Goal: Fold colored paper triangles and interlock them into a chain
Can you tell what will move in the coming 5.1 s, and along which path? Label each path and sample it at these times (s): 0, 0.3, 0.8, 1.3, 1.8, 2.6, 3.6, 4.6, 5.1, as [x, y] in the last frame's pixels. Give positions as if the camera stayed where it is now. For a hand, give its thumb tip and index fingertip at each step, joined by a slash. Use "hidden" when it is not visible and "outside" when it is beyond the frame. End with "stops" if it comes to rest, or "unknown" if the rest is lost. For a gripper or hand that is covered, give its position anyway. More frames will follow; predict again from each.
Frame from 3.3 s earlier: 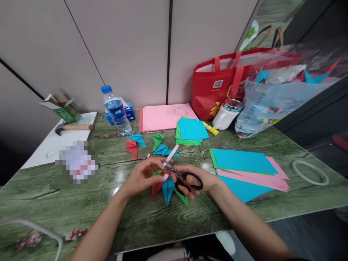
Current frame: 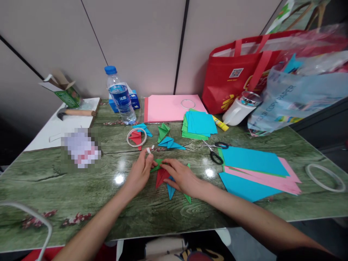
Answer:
multicolored chain of folded paper triangles: [166, 178] [166, 178] [166, 179] [167, 181] [167, 181] [167, 181] [167, 182] [169, 186] [169, 186]
small white piece of tape: [148, 151] [146, 151] [150, 157] [152, 157] [147, 154] [148, 154] [149, 156] [162, 191] [166, 193]
left hand: [152, 155]/[153, 151] [152, 155]/[154, 152] [156, 163]/[161, 168] [158, 161]/[159, 168] [148, 157]/[158, 167] [151, 156]/[159, 168] [154, 154]/[159, 168] [162, 191]/[165, 181] [165, 193]/[163, 182]
right hand: [164, 180]/[160, 167] [164, 180]/[159, 168] [164, 180]/[162, 174] [164, 181]/[162, 177] [164, 181]/[163, 178] [165, 181]/[164, 178] [164, 181]/[160, 176] [165, 177]/[158, 172] [161, 170]/[161, 169]

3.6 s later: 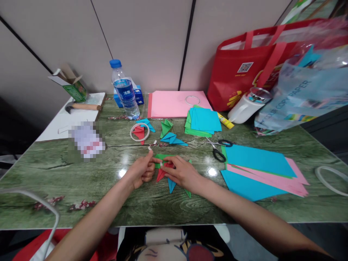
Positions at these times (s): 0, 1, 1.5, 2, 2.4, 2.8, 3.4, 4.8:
small white piece of tape: [151, 149] [163, 184] [166, 186] [164, 184] stops
left hand: [155, 148]/[160, 162] [162, 183]/[165, 174] [165, 186]/[163, 175] [163, 183]/[163, 177] stops
right hand: [165, 174]/[161, 170] [166, 171]/[159, 166] [162, 164]/[162, 163] [162, 165]/[162, 165] stops

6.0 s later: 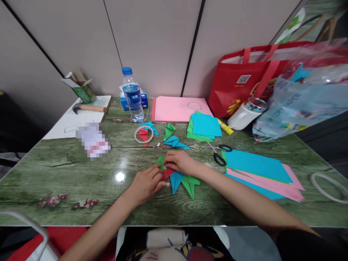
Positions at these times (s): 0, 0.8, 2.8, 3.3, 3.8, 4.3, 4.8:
blue folded paper triangle: [175, 143] [175, 143] [175, 143] [175, 143] [175, 143] [174, 143] [188, 138]
small white piece of tape: [167, 184] [165, 182] [160, 174] [162, 173] [163, 170] stops
left hand: [166, 183]/[164, 177] [164, 181]/[163, 177] [160, 174]/[160, 176] [161, 174]/[163, 173] [161, 173]/[164, 169] stops
right hand: [165, 166]/[164, 167] [165, 166]/[164, 163] [196, 180]/[193, 176] [172, 171]/[169, 167] [178, 155]/[176, 155] [179, 148]/[174, 145] [190, 138]/[191, 137]

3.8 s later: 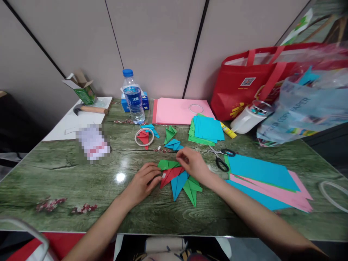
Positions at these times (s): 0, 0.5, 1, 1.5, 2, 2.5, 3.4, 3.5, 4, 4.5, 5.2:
blue folded paper triangle: [174, 146] [175, 147] [189, 142] [185, 146] [185, 147] [177, 149] [165, 158] [165, 158] [169, 157] stops
right hand: [179, 159]/[177, 159] [180, 152]/[175, 149] [191, 142]/[192, 141] [185, 151]/[189, 136] [185, 150]/[185, 140] [180, 152]/[177, 146] [170, 158]/[164, 156] [170, 158]/[164, 156] [173, 158]/[170, 155] stops

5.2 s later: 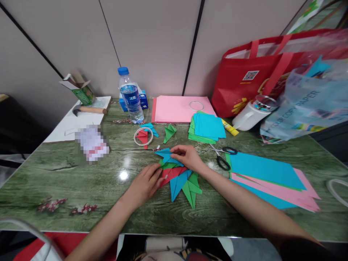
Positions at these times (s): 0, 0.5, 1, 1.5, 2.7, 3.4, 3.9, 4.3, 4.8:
multicolored chain of folded paper triangles: [178, 178] [178, 179] [178, 178] [179, 178] [178, 180] [178, 183] [178, 184] [178, 186] [177, 187]
blue folded paper triangle: [167, 156] [166, 155] [167, 153] [167, 154] [166, 154] [167, 156] [169, 156] [173, 157] [174, 159]
small white piece of tape: [166, 177] [164, 175] [163, 171] [162, 168] [161, 168] [164, 169] [166, 168] [168, 168] [169, 172]
left hand: [162, 180]/[165, 172] [162, 178]/[166, 170] [161, 173]/[165, 168] [162, 171]/[164, 165] [160, 171]/[163, 163] [162, 173]/[167, 172] [165, 171]/[168, 167] [166, 171]/[169, 164] [167, 173]/[171, 167]
right hand: [170, 156]/[169, 153] [171, 155]/[168, 153] [172, 153]/[170, 152] [172, 155]/[170, 148] [171, 157]/[168, 150] [171, 158]/[169, 152] [173, 159]/[173, 153] [175, 161]/[177, 154] [176, 164]/[178, 159]

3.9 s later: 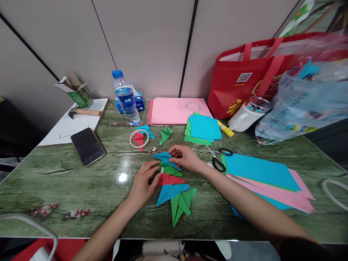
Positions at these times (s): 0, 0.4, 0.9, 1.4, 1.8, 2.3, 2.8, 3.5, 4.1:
multicolored chain of folded paper triangles: [173, 187] [172, 189] [172, 190] [171, 193] stops
blue folded paper triangle: [165, 159] [168, 160] [169, 162] [170, 163] [170, 164] [170, 164] [169, 166] [170, 164] [171, 164]
small white piece of tape: [162, 170] [163, 171] [164, 175] [164, 175] [165, 177] [165, 177] [165, 179] hidden hidden
left hand: [160, 173]/[164, 169] [161, 174]/[165, 167] [162, 176]/[166, 170] [162, 176]/[167, 171] [162, 177]/[167, 171] [163, 178]/[167, 171] [163, 179]/[166, 171] [164, 180]/[168, 170] [166, 180]/[167, 171]
right hand: [169, 162]/[168, 156] [171, 163]/[172, 157] [172, 167]/[174, 161] [173, 167]/[172, 159] [174, 169]/[171, 160] [174, 168]/[171, 160] [175, 169]/[174, 165] [175, 167]/[172, 159] [174, 167]/[171, 161]

